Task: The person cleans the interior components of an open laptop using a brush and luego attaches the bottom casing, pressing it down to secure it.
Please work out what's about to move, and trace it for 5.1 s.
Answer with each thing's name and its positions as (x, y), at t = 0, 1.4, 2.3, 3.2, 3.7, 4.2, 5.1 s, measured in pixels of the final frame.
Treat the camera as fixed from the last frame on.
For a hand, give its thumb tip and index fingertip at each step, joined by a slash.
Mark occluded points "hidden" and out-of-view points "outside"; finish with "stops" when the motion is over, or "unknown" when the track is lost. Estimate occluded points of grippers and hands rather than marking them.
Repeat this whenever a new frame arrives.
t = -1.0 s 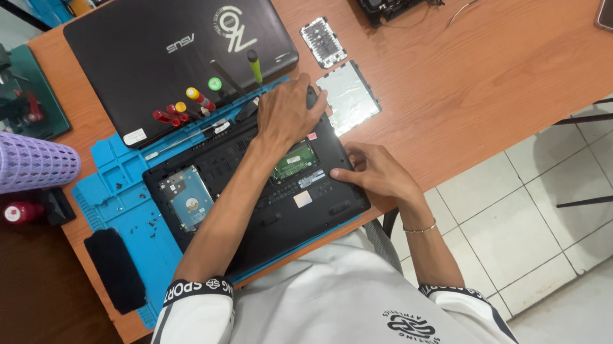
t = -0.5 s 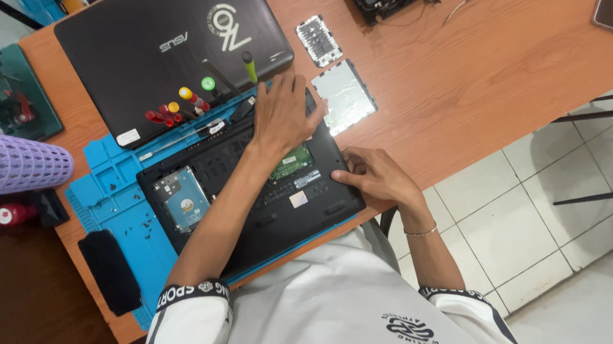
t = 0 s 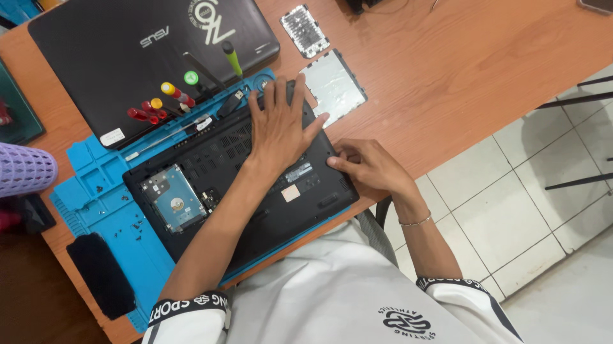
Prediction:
black laptop with bottom casing and open access bays: (241, 178) (241, 178) (241, 178) (243, 185) (244, 190) (240, 198) (231, 197)
left hand: (326, 120)/(300, 78) (338, 202)/(323, 159) (341, 217)/(322, 174) (304, 234)/(314, 216) (305, 237)/(314, 218) (306, 237)/(312, 219) (288, 245)/(288, 227)
right hand: (330, 163)/(330, 161) (338, 189)/(329, 162) (338, 192)/(329, 161) (335, 178)/(328, 154) (346, 175)/(339, 154) (358, 218)/(356, 197) (345, 199)/(335, 201)

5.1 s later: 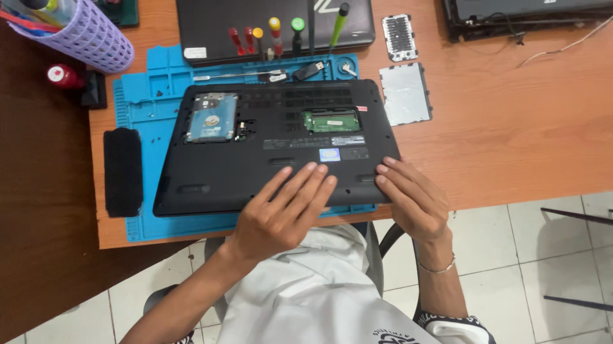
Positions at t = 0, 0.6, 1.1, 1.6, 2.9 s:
black laptop with bottom casing and open access bays: (280, 144) (278, 143) (274, 141) (277, 142) (260, 140)
left hand: (322, 198)/(331, 179) (319, 202)/(316, 178) (288, 204)/(283, 178) (265, 209)/(261, 181) (202, 205)/(191, 187)
right hand: (387, 179)/(379, 175) (355, 183)/(333, 164) (345, 184)/(326, 162) (324, 191)/(300, 163) (258, 199)/(215, 169)

